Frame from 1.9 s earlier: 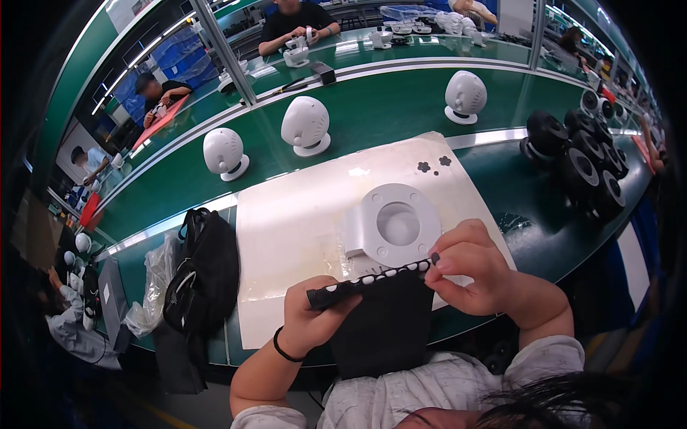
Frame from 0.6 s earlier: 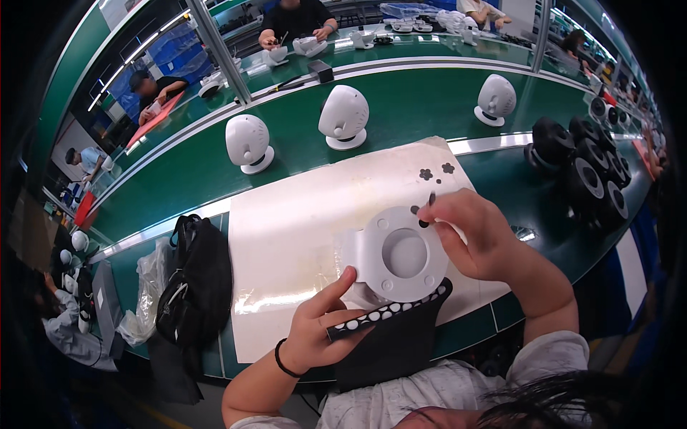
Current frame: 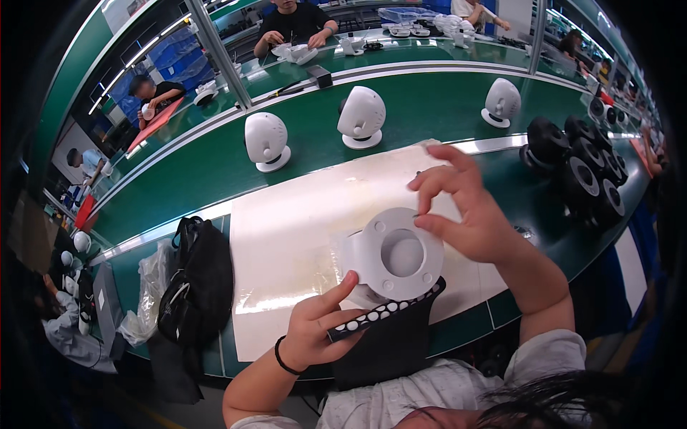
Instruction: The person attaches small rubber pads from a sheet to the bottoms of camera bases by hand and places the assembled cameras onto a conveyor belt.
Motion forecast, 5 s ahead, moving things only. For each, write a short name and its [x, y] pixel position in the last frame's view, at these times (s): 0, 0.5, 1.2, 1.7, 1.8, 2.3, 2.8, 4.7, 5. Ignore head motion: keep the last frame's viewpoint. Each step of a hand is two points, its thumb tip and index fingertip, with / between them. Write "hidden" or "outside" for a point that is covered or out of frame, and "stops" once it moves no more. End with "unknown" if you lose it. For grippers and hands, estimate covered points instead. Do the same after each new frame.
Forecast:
black sheet of rubber pads: [384, 338] [382, 339] [377, 345] [375, 344] [375, 345] [380, 342] [383, 340] [399, 325] [402, 324]
white round camera with base: [362, 116] [362, 116] [362, 116] [362, 116] [362, 116] [362, 116] [362, 116] [481, 99] [455, 101]
left hand: [357, 323]/[360, 312] [357, 332]/[362, 316] [361, 325]/[363, 312] [363, 323]/[363, 313] [363, 323]/[361, 316] [362, 324]/[352, 323] [362, 322]/[353, 320] [377, 325]/[379, 307] [385, 320]/[387, 303]
right hand: [426, 221]/[427, 145] [403, 235]/[372, 198] [402, 288]/[399, 285] [408, 303]/[399, 287] [406, 313]/[400, 286] [422, 309]/[420, 311] [436, 294]/[437, 273] [449, 122]/[464, 116] [415, 126]/[435, 115]

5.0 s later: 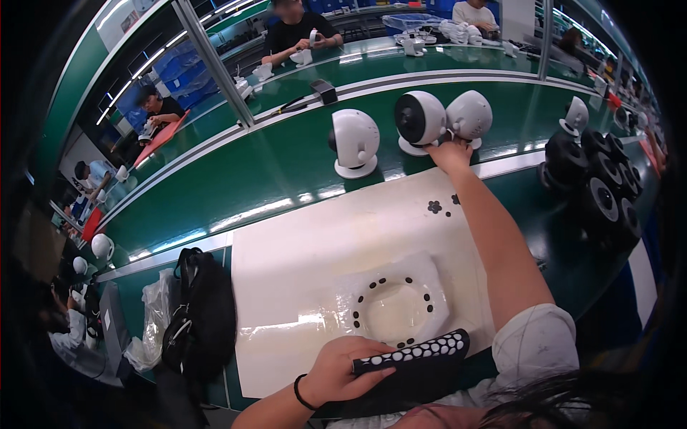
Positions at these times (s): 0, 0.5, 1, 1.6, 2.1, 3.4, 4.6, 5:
black sheet of rubber pads: [406, 375] [401, 377] [395, 377] [393, 382] [394, 382] [393, 389] [376, 411] [366, 411]
white round camera with base: [469, 117] [479, 119] [502, 128] [533, 168] [539, 161] [535, 179] stops
white round camera with base: [420, 120] [420, 120] [459, 130] [488, 175] [493, 166] [393, 306] [383, 318] [383, 318]
left hand: [388, 370]/[391, 354] [383, 371]/[381, 353] [376, 367]/[373, 355] [378, 367]/[375, 358] [377, 366]/[372, 357] [365, 383]/[357, 382] [362, 374]/[355, 374] [363, 376]/[357, 376]
right hand: [426, 144]/[447, 131] [433, 155]/[443, 141] [459, 167]/[465, 154] [480, 218]/[489, 201] [510, 199]/[512, 183] [458, 278]/[444, 269] [394, 386]/[370, 385] [394, 390]/[376, 401]

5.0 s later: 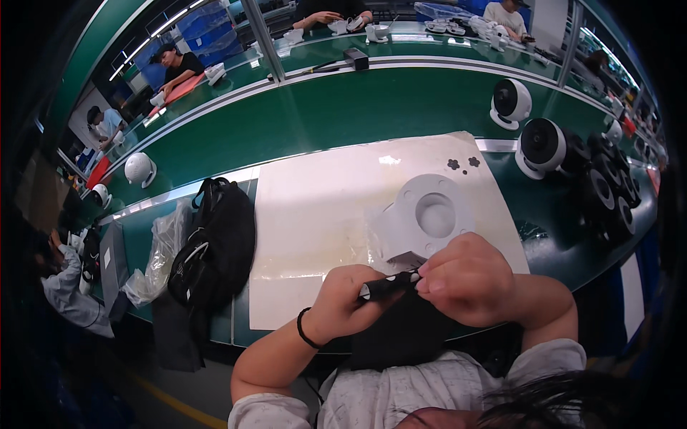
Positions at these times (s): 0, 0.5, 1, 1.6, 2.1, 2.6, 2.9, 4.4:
black sheet of rubber pads: [399, 325] [404, 323] [399, 329] [418, 318] [418, 318] [420, 321] [419, 322] [408, 332]
left hand: [392, 296]/[387, 293] [393, 297]/[393, 287] [392, 301]/[393, 289] [398, 298]/[406, 279] [388, 312]/[399, 293] [389, 313]/[400, 294] [390, 310]/[397, 296] [397, 300]/[390, 298]
right hand: [431, 294]/[425, 290] [422, 292]/[420, 264] [414, 299]/[409, 287] [450, 197]/[452, 190] [468, 217]/[460, 202] [447, 214]/[443, 198] [432, 221]/[423, 206] [438, 300]/[435, 287]

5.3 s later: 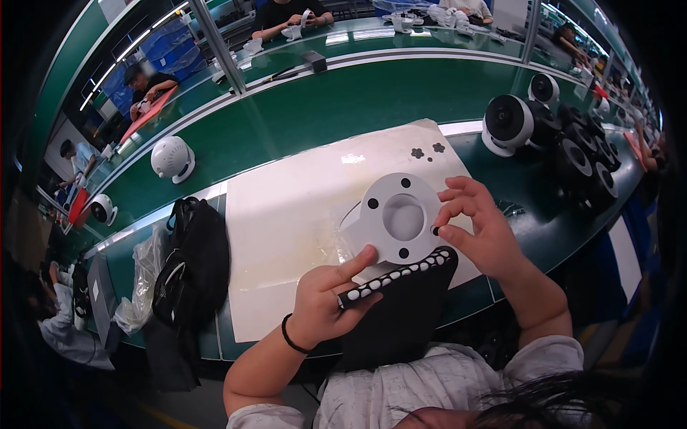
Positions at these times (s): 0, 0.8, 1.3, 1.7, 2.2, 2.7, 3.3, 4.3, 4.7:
black sheet of rubber pads: [397, 313] [396, 313] [391, 311] [333, 302] [317, 291] [285, 298] [291, 298] [346, 335] [377, 318]
white round camera with base: [393, 221] [393, 221] [391, 219] [401, 131] [405, 86] [427, 85] [452, 84] stops
white round camera with base: [173, 159] [173, 159] [173, 159] [173, 159] [173, 159] [187, 150] [240, 146] [378, 223] [378, 223]
left hand: [371, 295]/[361, 294] [370, 298]/[363, 296] [369, 293]/[365, 285] [303, 270]/[302, 253] [296, 253]/[298, 242] [269, 245]/[267, 248] [270, 245]/[271, 239] [301, 330]/[289, 325] [336, 316]/[308, 289]
right hand: [444, 234]/[443, 223] [445, 237]/[442, 198] [434, 226]/[428, 176] [423, 114]/[414, 87] [381, 121]/[378, 112] [236, 166]/[237, 146] [286, 103]/[291, 105] [416, 186]/[404, 160] [411, 277]/[399, 251]

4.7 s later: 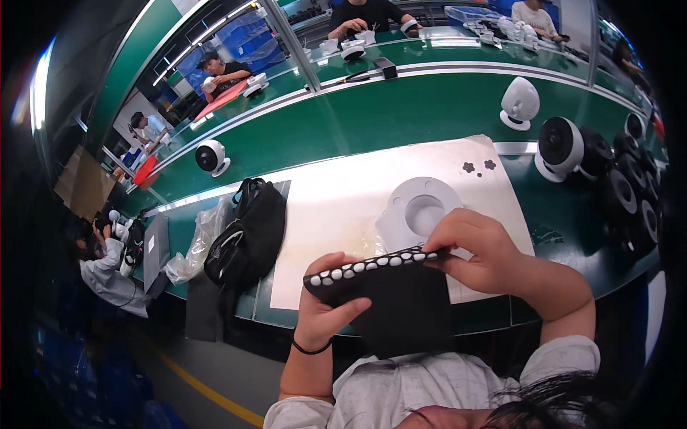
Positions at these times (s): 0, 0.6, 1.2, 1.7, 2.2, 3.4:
black sheet of rubber pads: [397, 302] [388, 309] [392, 317] [388, 320] [393, 322] [412, 303]
left hand: [364, 293]/[346, 265] [360, 301]/[352, 299] [371, 306]/[362, 309] [380, 307]/[374, 307] [379, 305]/[373, 306] [385, 292]/[386, 279]
right hand: [434, 272]/[427, 245] [445, 269]/[439, 259] [435, 282]/[416, 267] [426, 293]/[416, 286] [422, 296]/[393, 296] [443, 231]/[439, 172]

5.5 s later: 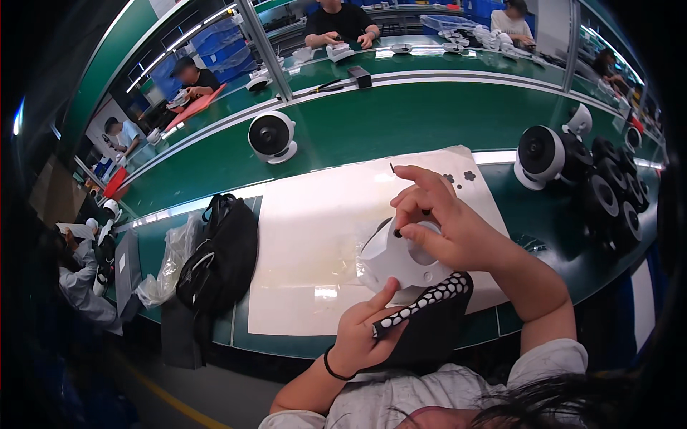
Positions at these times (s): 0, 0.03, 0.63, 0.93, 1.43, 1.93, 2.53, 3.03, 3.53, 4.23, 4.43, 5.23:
black sheet of rubber pads: [424, 324] [424, 324] [416, 335] [417, 331] [413, 333] [406, 335] [399, 337] [411, 329] [414, 327] [412, 328] [387, 332] [397, 329]
white round camera with base: [403, 253] [403, 253] [403, 253] [403, 253] [403, 253] [403, 253] [403, 253] [403, 253] [403, 253] [407, 244] [438, 178] [478, 115]
white round camera with base: [272, 136] [272, 136] [272, 136] [272, 136] [272, 136] [272, 136] [272, 136] [272, 136] [272, 136] [272, 136] [272, 136] [411, 107]
left hand: [401, 324]/[403, 310] [400, 323]/[403, 309] [392, 322]/[395, 311] [391, 320]/[393, 311] [390, 323]/[391, 310] [385, 323]/[383, 312] [388, 321]/[385, 314] [385, 320]/[381, 300] [385, 322]/[380, 291] [381, 330]/[374, 324] [362, 332]/[355, 326] [368, 338]/[365, 327]
right hand: [410, 233]/[395, 174] [410, 232]/[394, 174] [428, 266]/[410, 249] [431, 287]/[434, 281] [427, 285]/[428, 281] [428, 307]/[422, 284] [421, 308]/[412, 311] [444, 265]/[443, 258] [447, 264]/[444, 256] [450, 233]/[441, 234] [469, 169]/[461, 168] [409, 143]/[414, 135]

